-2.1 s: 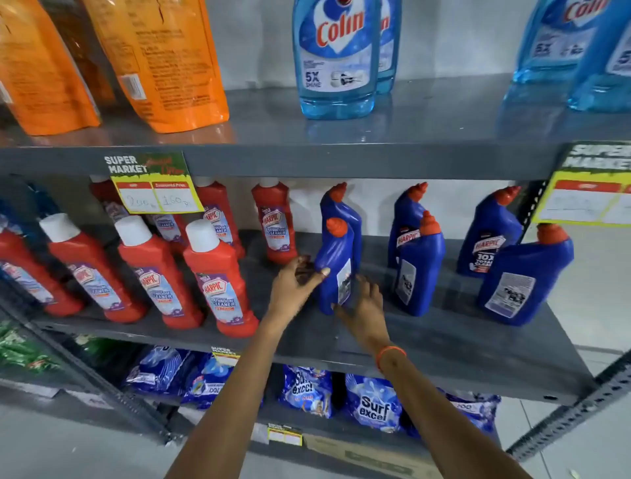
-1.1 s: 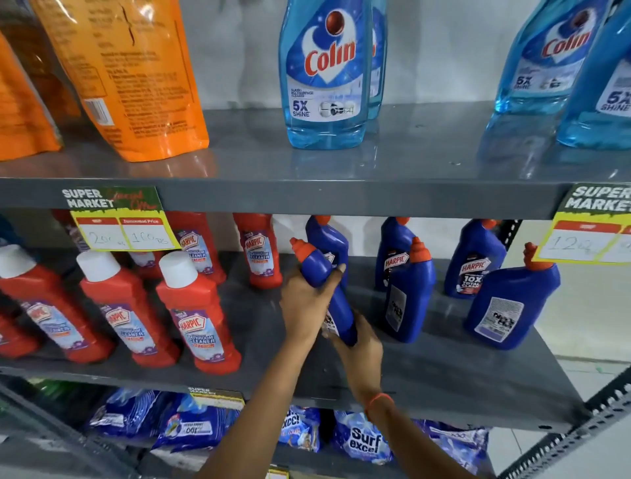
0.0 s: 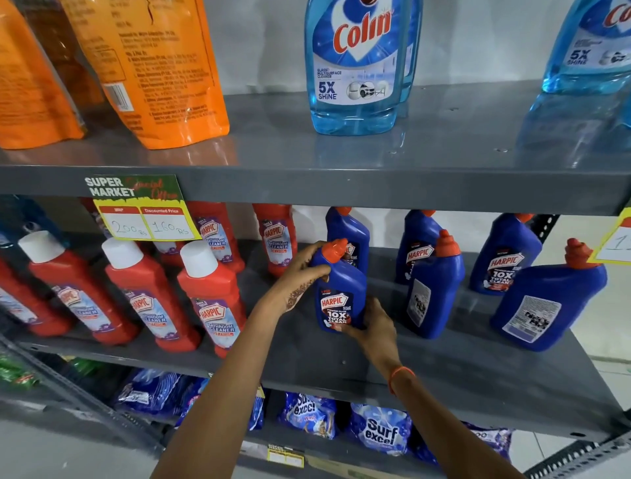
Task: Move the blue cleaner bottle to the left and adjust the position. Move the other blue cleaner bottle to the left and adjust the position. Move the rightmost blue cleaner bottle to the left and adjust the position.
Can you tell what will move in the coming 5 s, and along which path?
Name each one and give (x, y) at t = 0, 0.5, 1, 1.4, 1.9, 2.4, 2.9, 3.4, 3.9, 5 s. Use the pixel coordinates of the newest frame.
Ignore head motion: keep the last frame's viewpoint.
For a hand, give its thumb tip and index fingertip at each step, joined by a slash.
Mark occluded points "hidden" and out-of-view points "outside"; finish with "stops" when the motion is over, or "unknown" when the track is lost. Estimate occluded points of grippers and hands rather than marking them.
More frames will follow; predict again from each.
blue Harpic bottle with red cap: (434, 286) (434, 286) (434, 286) (434, 286) (436, 282) (446, 294) (442, 287) (445, 303) (435, 295) (431, 292)
left hand: (328, 272)/(337, 251) (329, 275)/(331, 253) (333, 278)/(318, 235) (439, 295)/(414, 253) (459, 290)/(434, 257) (456, 295)/(444, 265) (464, 269)/(437, 273) (451, 299)/(454, 268) (441, 283)/(436, 257) (554, 302)/(537, 263)
right hand: (334, 329)/(356, 307) (333, 329)/(356, 309) (342, 326)/(366, 304) (433, 315)/(450, 304) (423, 317)/(437, 309) (449, 329)/(450, 301) (432, 332)/(447, 297) (447, 335)/(443, 294) (440, 323)/(436, 290) (538, 331)/(569, 306)

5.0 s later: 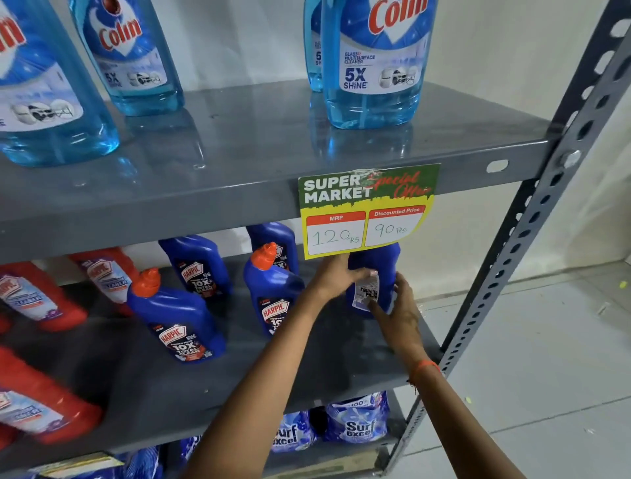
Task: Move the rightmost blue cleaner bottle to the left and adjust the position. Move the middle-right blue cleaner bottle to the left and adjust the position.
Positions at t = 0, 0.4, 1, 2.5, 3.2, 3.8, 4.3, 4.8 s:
blue Harpic bottle with red cap: (373, 277) (371, 279) (383, 278) (368, 279) (371, 290) (383, 311) (384, 313) (380, 317)
left hand: (374, 275)/(361, 242) (377, 277)/(360, 249) (401, 270)/(376, 256) (364, 311)/(356, 297) (366, 331)/(355, 314) (376, 353)/(366, 335) (377, 355)/(359, 328) (272, 359)/(270, 356)
right hand: (370, 302)/(390, 274) (356, 313)/(393, 279) (368, 307)/(394, 275) (376, 307)/(377, 285) (380, 327)/(380, 307) (394, 345)/(392, 324) (399, 352)/(409, 334) (311, 354)/(315, 343)

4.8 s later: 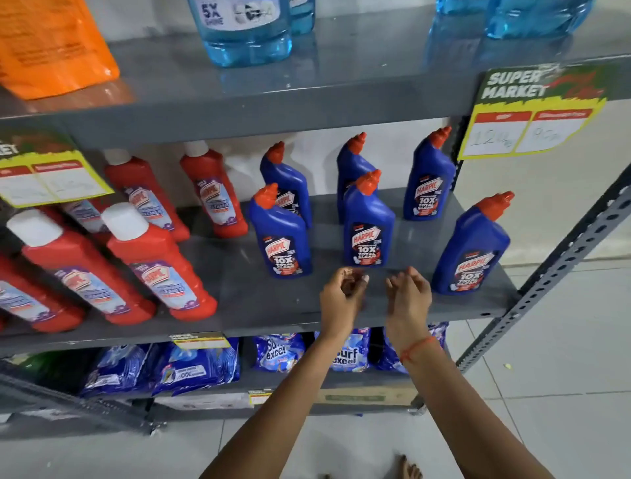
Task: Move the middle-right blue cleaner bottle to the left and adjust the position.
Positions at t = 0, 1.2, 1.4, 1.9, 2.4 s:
blue Harpic bottle with red cap: (367, 223) (369, 256) stops
left hand: (363, 277)/(360, 274) (356, 290)/(346, 278) (357, 293)/(345, 274) (278, 272)/(257, 259) (282, 282)/(275, 262)
right hand: (397, 277)/(403, 267) (371, 299)/(380, 276) (377, 296)/(386, 275) (299, 276)/(301, 266) (295, 276)/(304, 259)

